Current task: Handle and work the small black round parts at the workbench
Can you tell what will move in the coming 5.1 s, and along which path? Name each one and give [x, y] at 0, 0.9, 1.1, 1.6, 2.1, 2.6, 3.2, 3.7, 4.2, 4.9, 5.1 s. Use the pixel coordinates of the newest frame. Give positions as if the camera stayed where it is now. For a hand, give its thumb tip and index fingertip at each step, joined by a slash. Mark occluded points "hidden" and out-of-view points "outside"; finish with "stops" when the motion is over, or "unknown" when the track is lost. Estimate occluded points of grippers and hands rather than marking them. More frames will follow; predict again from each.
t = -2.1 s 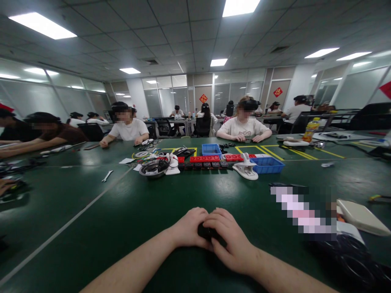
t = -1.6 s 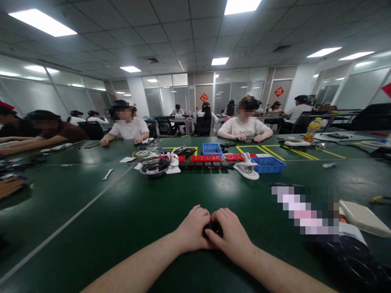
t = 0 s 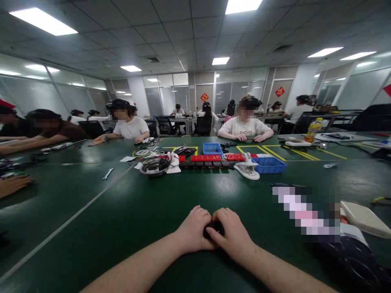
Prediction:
small black round part: [214, 230] [208, 235] [211, 236] [213, 230] [213, 232] [211, 235] [215, 230] [212, 232] [209, 234] [214, 231] [214, 231]
left hand: [218, 245]/[214, 229] [212, 251]/[213, 236] [215, 252]/[217, 231] [217, 247]/[213, 229] [214, 247]/[212, 231] [215, 251]/[220, 226] [220, 249]/[213, 229] [213, 247]/[215, 231] [213, 252]/[220, 228] [218, 246]/[211, 231] [217, 248]/[212, 231]
right hand: [210, 228]/[214, 226] [221, 247]/[206, 249] [221, 242]/[205, 235] [212, 230]/[213, 226] [216, 234]/[210, 230] [223, 244]/[205, 233] [210, 231]/[215, 227] [216, 235]/[209, 230] [218, 241]/[207, 242] [210, 232]/[214, 228] [210, 233]/[214, 229]

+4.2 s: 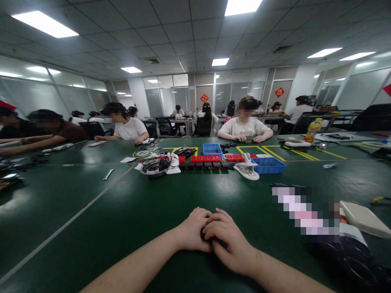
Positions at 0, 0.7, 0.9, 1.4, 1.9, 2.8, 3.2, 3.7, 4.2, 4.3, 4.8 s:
small black round part: [208, 234] [214, 231] [214, 232] [207, 233] [211, 235] [213, 231] [207, 234] [214, 232] [215, 229] [215, 229] [208, 233]
left hand: [212, 252]/[219, 228] [218, 246]/[211, 231] [216, 248]/[211, 232] [211, 247]/[209, 236] [216, 250]/[216, 231] [214, 246]/[212, 230] [210, 253]/[212, 236] [219, 257]/[217, 228] [220, 245]/[210, 231] [219, 245]/[210, 232] [210, 245]/[212, 234]
right hand: [218, 241]/[206, 242] [209, 233]/[214, 228] [210, 233]/[214, 229] [217, 244]/[207, 248] [216, 239]/[205, 232] [212, 234]/[211, 228] [217, 247]/[208, 254] [211, 233]/[211, 224] [209, 231]/[216, 227] [209, 231]/[215, 227] [218, 242]/[205, 238]

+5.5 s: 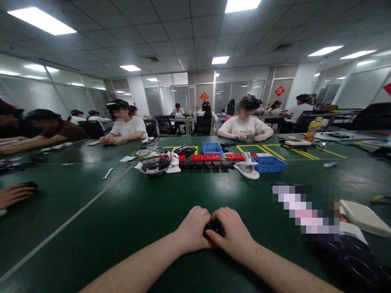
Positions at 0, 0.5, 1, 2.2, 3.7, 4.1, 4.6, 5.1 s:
left hand: [217, 243]/[212, 228] [213, 242]/[217, 226] [214, 248]/[219, 223] [212, 244]/[212, 233] [217, 242]/[211, 227] [212, 242]/[213, 230] [212, 245]/[217, 230] [219, 250]/[213, 226]
right hand: [211, 232]/[214, 226] [217, 232]/[209, 225] [217, 239]/[205, 229] [221, 243]/[206, 241] [210, 231]/[216, 225] [214, 233]/[210, 226] [218, 244]/[210, 251] [210, 231]/[214, 225]

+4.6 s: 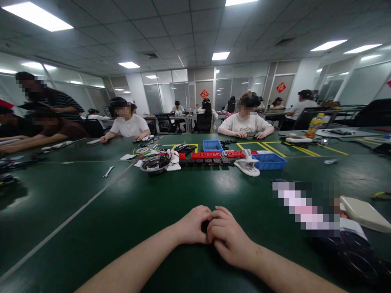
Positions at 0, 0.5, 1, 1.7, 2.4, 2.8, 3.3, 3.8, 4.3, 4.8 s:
small black round part: [207, 227] [215, 226] [214, 225] [207, 229] [215, 224] [215, 223] [207, 228] [213, 228] [215, 224] [215, 225]
left hand: [212, 241]/[217, 226] [219, 246]/[214, 222] [215, 238]/[211, 225] [211, 246]/[213, 236] [218, 238]/[214, 223] [216, 236]/[214, 224] [211, 244]/[212, 230] [216, 247]/[218, 222] [218, 240]/[213, 225] [215, 239]/[212, 225]
right hand: [219, 240]/[211, 247] [211, 227]/[215, 221] [211, 227]/[212, 222] [221, 238]/[210, 245] [211, 225]/[215, 223] [212, 223]/[213, 217] [219, 240]/[209, 243] [216, 234]/[209, 224] [211, 225]/[215, 222] [212, 227]/[214, 222]

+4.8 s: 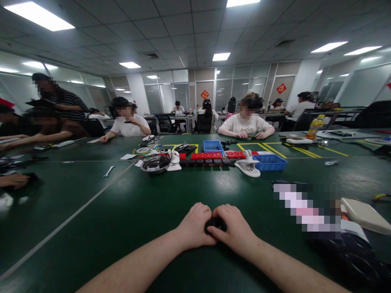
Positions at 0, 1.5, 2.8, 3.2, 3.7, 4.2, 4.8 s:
small black round part: [216, 225] [215, 226] [209, 232] [216, 228] [213, 228] [207, 230] [216, 228]
left hand: [215, 239]/[212, 225] [217, 239]/[213, 226] [217, 248]/[215, 226] [222, 244]/[212, 228] [216, 242]/[215, 228] [214, 246]/[219, 227] [224, 243]/[212, 229]
right hand: [212, 228]/[215, 222] [211, 229]/[215, 224] [222, 234]/[213, 242] [211, 225]/[216, 223] [217, 229]/[208, 224] [217, 236]/[206, 238] [212, 224]/[217, 225]

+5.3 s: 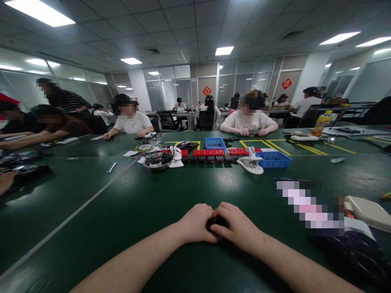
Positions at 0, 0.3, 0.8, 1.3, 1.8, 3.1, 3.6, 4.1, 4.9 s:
left hand: [219, 239]/[214, 226] [216, 240]/[211, 229] [223, 248]/[221, 220] [222, 233]/[215, 221] [216, 235]/[213, 226] [221, 237]/[219, 221] [215, 238]/[214, 228] [217, 247]/[221, 225] [222, 236]/[216, 222]
right hand: [214, 227]/[213, 222] [223, 234]/[208, 236] [214, 231]/[211, 220] [216, 222]/[217, 220] [221, 231]/[213, 229] [216, 227]/[215, 221] [221, 234]/[212, 232] [224, 242]/[214, 247] [216, 223]/[219, 221]

